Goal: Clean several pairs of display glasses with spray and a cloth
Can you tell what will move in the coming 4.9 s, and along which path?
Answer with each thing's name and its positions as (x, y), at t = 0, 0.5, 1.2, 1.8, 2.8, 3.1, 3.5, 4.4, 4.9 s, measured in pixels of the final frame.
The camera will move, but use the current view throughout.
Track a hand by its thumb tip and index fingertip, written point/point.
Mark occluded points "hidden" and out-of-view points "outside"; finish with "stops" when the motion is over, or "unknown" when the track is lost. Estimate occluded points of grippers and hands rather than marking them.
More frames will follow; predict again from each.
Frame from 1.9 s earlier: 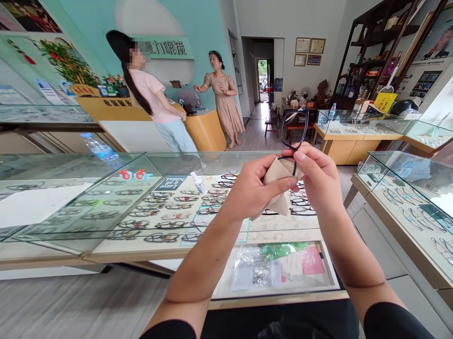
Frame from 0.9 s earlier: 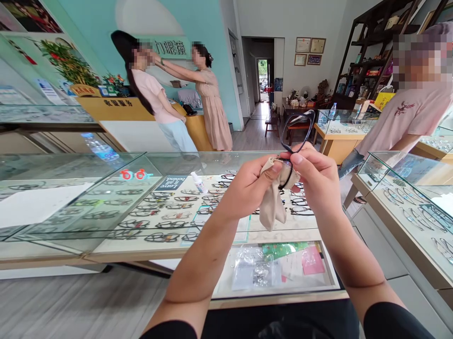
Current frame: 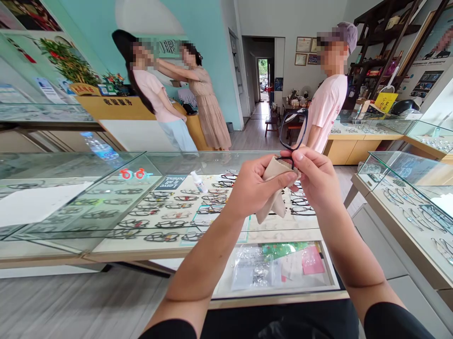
dark rectangular glasses: (292, 150) (292, 150) (294, 147) (295, 147) (296, 147) (297, 147) (294, 150) (308, 146) (287, 145)
beige cleaning cloth: (275, 187) (273, 186) (277, 188) (283, 185) (282, 186) (280, 188) (274, 188) (246, 170) (270, 174)
left hand: (308, 178)/(294, 167) (297, 159)/(288, 168) (293, 162)/(278, 181) (296, 172)/(288, 174) (306, 184)/(289, 172) (305, 174)/(289, 172) (291, 158)/(286, 164) (252, 138)/(253, 150) (262, 138)/(275, 139)
right hand: (292, 152)/(285, 164) (293, 157)/(287, 172) (295, 152)/(289, 162) (297, 151)/(291, 161) (296, 150)/(291, 162) (296, 150)/(290, 162) (291, 157)/(288, 164) (317, 146)/(311, 155) (281, 158)/(282, 162)

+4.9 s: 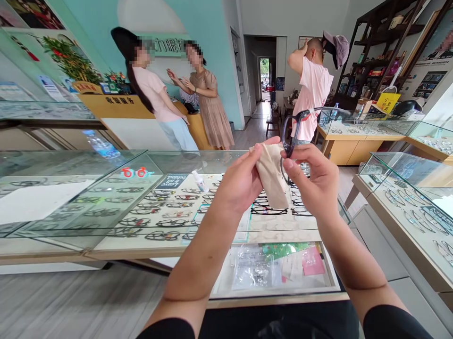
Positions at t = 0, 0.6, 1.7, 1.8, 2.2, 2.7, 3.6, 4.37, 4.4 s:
dark rectangular glasses: (290, 146) (295, 145) (299, 158) (294, 164) (288, 174) (288, 169) (281, 156) (298, 148) (299, 146)
beige cleaning cloth: (272, 174) (282, 177) (242, 168) (245, 169) (247, 171) (248, 169) (261, 169) (272, 175) (271, 175)
left hand: (265, 138)/(277, 139) (290, 150)/(300, 135) (277, 170)/(262, 139) (284, 183)/(265, 134) (283, 186)/(276, 145) (283, 181)/(269, 143) (257, 144)/(252, 146) (277, 153)/(265, 158) (274, 152)/(262, 156)
right hand: (283, 159)/(284, 162) (289, 156)/(286, 160) (299, 157)/(303, 167) (296, 163)/(300, 172) (288, 171)/(295, 182) (290, 164)/(294, 175) (281, 162)/(280, 169) (293, 154)/(292, 160) (295, 153)/(294, 159)

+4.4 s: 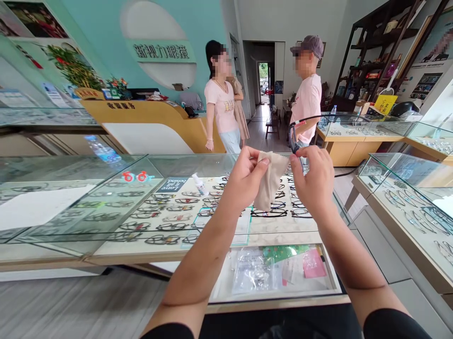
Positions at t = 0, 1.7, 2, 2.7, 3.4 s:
dark rectangular glasses: (297, 149) (273, 151) (278, 149) (283, 146) (282, 146)
beige cleaning cloth: (270, 177) hidden (223, 156) (231, 155) (234, 156)
right hand: (293, 156)/(292, 162) (295, 172)/(305, 144) (299, 166)/(308, 141) stops

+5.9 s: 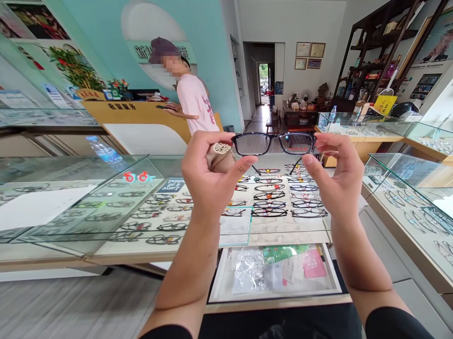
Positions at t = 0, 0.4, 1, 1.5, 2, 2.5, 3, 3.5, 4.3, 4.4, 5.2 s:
dark rectangular glasses: (274, 142) (273, 143) (274, 142) (274, 141) (270, 142) (270, 144) (279, 148) stops
beige cleaning cloth: (220, 156) (220, 158) (219, 159) (221, 157) (225, 157) (225, 162) (235, 163) (238, 162) (234, 162) stops
left hand: (258, 158)/(235, 139) (258, 159)/(233, 138) (258, 161)/(233, 131) (258, 155)/(234, 127) (261, 155)/(236, 126) (265, 156)/(228, 128) (272, 159)/(240, 132) (272, 158)/(244, 131) (247, 150)/(243, 132) (245, 149)/(245, 133) (269, 159)/(239, 136)
right hand: (304, 155)/(311, 138) (304, 154)/(308, 138) (304, 155)/(311, 131) (305, 157)/(315, 135) (298, 161)/(311, 137) (316, 155)/(312, 132) (323, 143)/(315, 140) (324, 142)/(313, 143) (321, 142)/(313, 144) (320, 141)/(312, 144) (313, 139)/(305, 145)

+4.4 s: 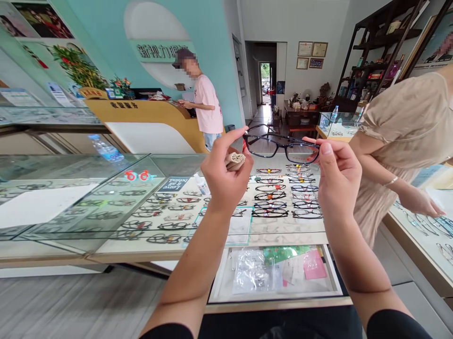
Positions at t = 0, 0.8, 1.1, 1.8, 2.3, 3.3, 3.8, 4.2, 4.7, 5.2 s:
dark rectangular glasses: (282, 148) (280, 148) (280, 149) (299, 170) (245, 179) (234, 189) (236, 192) (236, 192) hidden hidden
beige cleaning cloth: (235, 161) (235, 163) (232, 164) (244, 198) (119, 182) (53, 184) (75, 183) (109, 182) (199, 162) (235, 174)
black round glasses with tag: hidden hidden hidden hidden hidden hidden hidden (228, 175) (263, 160) (264, 163)
left hand: (246, 149)/(246, 133) (271, 160)/(241, 136) (269, 163)/(238, 138) (276, 161)/(275, 163) (54, 109)/(110, 128) unknown
right hand: (323, 142)/(315, 145) (315, 140)/(307, 146) (320, 139)/(305, 143) (283, 176)/(280, 162) (244, 191)/(253, 185) (232, 192)/(236, 185) (236, 186)/(240, 180) (236, 175)/(236, 174) (269, 163)/(263, 158) (279, 169)/(258, 172)

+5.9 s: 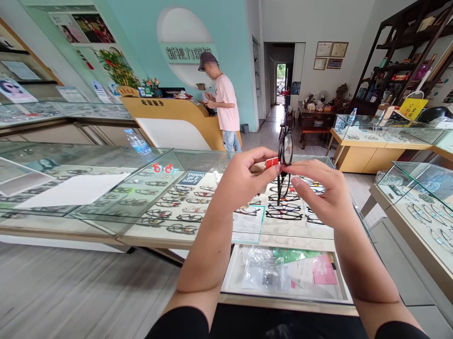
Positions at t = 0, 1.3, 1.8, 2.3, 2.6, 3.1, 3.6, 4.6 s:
beige cleaning cloth: (256, 170) (247, 155) (280, 181) (278, 175) (279, 171) (245, 231) (247, 214) (211, 204)
black round glasses with tag: (284, 167) (303, 165) (311, 164) (331, 154) (338, 146) (343, 190) (335, 180) (337, 172)
left hand: (286, 171)/(280, 166) (260, 149)/(257, 134) (293, 180)/(300, 177) (302, 175)/(290, 174) (305, 172)/(294, 158) (276, 209)/(267, 214) (249, 192)/(248, 199) (225, 180)/(219, 178)
right hand: (292, 178)/(275, 173) (301, 169)/(308, 171) (306, 166)/(316, 171) (325, 150)/(335, 162) (333, 138)/(336, 156) (340, 192)/(343, 195) (334, 184)/(339, 186) (337, 193)/(335, 193)

